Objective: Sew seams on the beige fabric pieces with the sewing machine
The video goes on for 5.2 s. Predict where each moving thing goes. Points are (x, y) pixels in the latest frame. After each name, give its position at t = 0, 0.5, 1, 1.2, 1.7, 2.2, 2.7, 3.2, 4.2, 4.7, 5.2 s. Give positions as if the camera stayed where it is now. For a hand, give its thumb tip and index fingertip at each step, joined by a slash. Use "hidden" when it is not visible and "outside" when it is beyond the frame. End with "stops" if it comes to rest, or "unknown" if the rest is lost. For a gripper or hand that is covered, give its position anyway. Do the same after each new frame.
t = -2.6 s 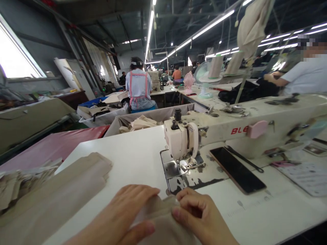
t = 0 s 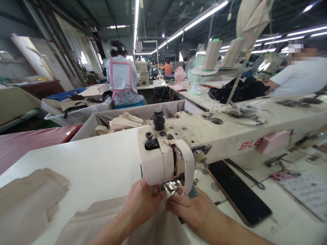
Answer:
beige layered fabric piece: (134, 230) (133, 227) (115, 222) (113, 228) (111, 240) (111, 243) (113, 241) (113, 242) (107, 214) (109, 201) (102, 224)
right hand: (172, 205)/(165, 210) (170, 199)/(165, 201) (171, 200)/(165, 202) (175, 203)/(166, 206) (178, 230)/(167, 226) (175, 242)/(166, 229) (175, 238)/(168, 243) (178, 244)/outside (172, 222)/(163, 223) (178, 221)/(163, 201) (185, 222)/(172, 200)

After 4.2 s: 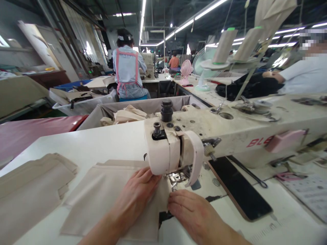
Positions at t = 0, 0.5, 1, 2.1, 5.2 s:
beige layered fabric piece: (112, 197) (115, 186) (108, 206) (153, 227) (144, 242)
right hand: (174, 209)/(165, 210) (179, 210)/(165, 191) (186, 211)/(174, 190) (174, 211)/(171, 199) outside

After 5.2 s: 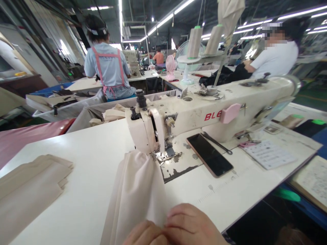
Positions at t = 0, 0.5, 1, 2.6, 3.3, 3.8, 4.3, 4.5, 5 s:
beige layered fabric piece: (137, 203) (132, 178) (130, 165) (123, 178) (115, 183) (116, 180) (114, 179) (111, 179) (109, 184)

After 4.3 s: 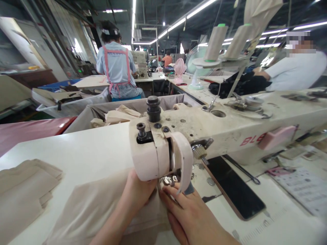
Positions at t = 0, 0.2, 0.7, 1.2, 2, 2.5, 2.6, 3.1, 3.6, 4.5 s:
beige layered fabric piece: (107, 208) (103, 209) (100, 217) (105, 205) (105, 199) (103, 200) (103, 200) (102, 200) (102, 202) (99, 198)
left hand: (159, 172)/(158, 181) (157, 186)/(157, 188) (157, 220)/(168, 213) (163, 206)/(168, 195) (157, 191)/(165, 192) (161, 190)/(167, 193) (159, 190)/(168, 193) (158, 191)/(164, 192) (158, 190)/(163, 192) unknown
right hand: (173, 213)/(158, 195) (174, 215)/(159, 197) outside/(162, 225) (182, 222)/(159, 207) (182, 219)/(161, 195) (184, 217)/(164, 200) (186, 217)/(165, 195) (186, 210)/(166, 193) (185, 210)/(163, 188) (184, 203)/(170, 197)

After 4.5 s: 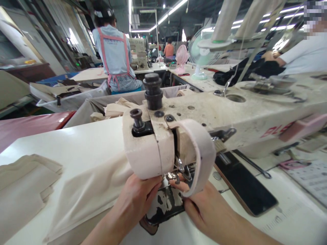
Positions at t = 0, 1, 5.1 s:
beige layered fabric piece: (98, 195) (100, 191) outside
right hand: (188, 199)/(174, 192) (192, 198)/(179, 198) unknown

